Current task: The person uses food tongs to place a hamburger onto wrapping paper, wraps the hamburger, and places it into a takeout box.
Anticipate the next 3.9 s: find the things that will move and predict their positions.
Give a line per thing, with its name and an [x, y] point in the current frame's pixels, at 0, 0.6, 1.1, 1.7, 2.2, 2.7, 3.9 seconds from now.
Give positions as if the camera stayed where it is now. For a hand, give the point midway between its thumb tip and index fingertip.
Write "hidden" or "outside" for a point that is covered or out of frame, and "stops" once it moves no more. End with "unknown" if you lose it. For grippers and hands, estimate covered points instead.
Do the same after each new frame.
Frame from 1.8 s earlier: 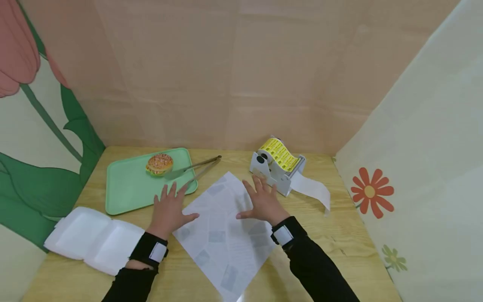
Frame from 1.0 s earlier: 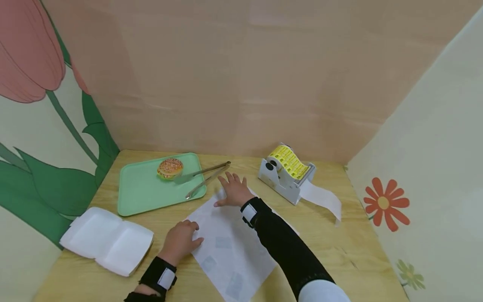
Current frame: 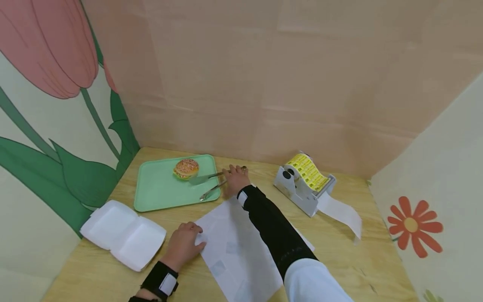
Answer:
right hand: [236, 181] [234, 177] [234, 181] [242, 185] [231, 185] [223, 184] [223, 187]

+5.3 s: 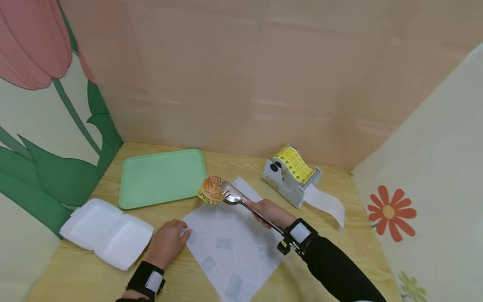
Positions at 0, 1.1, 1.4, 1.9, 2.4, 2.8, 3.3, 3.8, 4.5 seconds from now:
metal food tongs: [254, 211] [280, 241] [280, 241] [280, 239] [284, 225] [270, 212] [244, 192] [223, 170] [217, 169]
sesame bun hamburger: [212, 190] [238, 225] stops
left hand: [201, 229] [204, 231] [204, 231] [205, 231] [206, 231] [211, 229] [209, 230] [204, 231] [198, 231]
right hand: [264, 212] [295, 247] [294, 247] [295, 245] [297, 231] [281, 216] [253, 194] [236, 171] [228, 169]

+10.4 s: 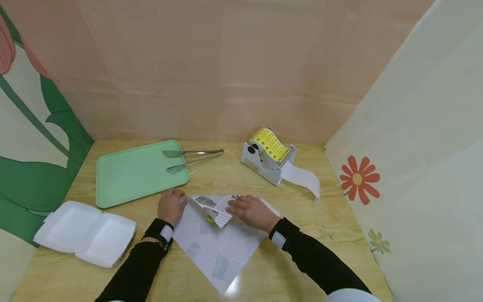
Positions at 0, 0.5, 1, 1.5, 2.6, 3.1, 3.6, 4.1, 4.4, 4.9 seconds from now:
newsprint-patterned wrapping paper: [220, 230] [220, 231] [220, 230] [220, 231] [219, 231] [219, 226] [218, 217] [218, 214] stops
left hand: [197, 198] [220, 200] [235, 215] [234, 216] [234, 216] [235, 216] [234, 213] [230, 198] [231, 199] [226, 202]
right hand: [243, 213] [240, 217] [241, 220] [250, 271] [238, 265] [239, 248] [240, 216] [240, 206] [239, 202] [240, 199]

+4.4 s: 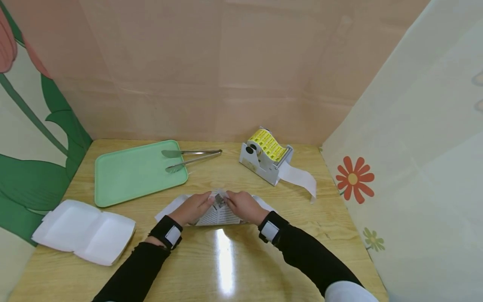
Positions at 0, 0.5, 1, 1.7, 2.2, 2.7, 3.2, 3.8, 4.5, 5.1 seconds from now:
left hand: [230, 198] [225, 201] [227, 195] [228, 202] [230, 200] [230, 201] [229, 201] [229, 202] [224, 207] [227, 207]
right hand: [237, 201] [238, 198] [238, 196] [237, 196] [231, 208] [235, 213] [249, 211] [228, 219] [239, 215] [238, 203]

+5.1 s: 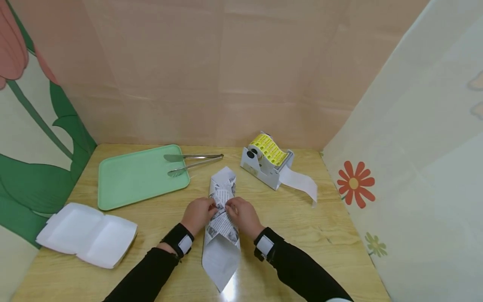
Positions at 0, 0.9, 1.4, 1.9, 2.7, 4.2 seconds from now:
left hand: [228, 210] [227, 201] [228, 199] [231, 195] [231, 197] [228, 193]
right hand: [239, 207] [243, 199] [245, 191] [245, 188] [242, 183] [251, 184]

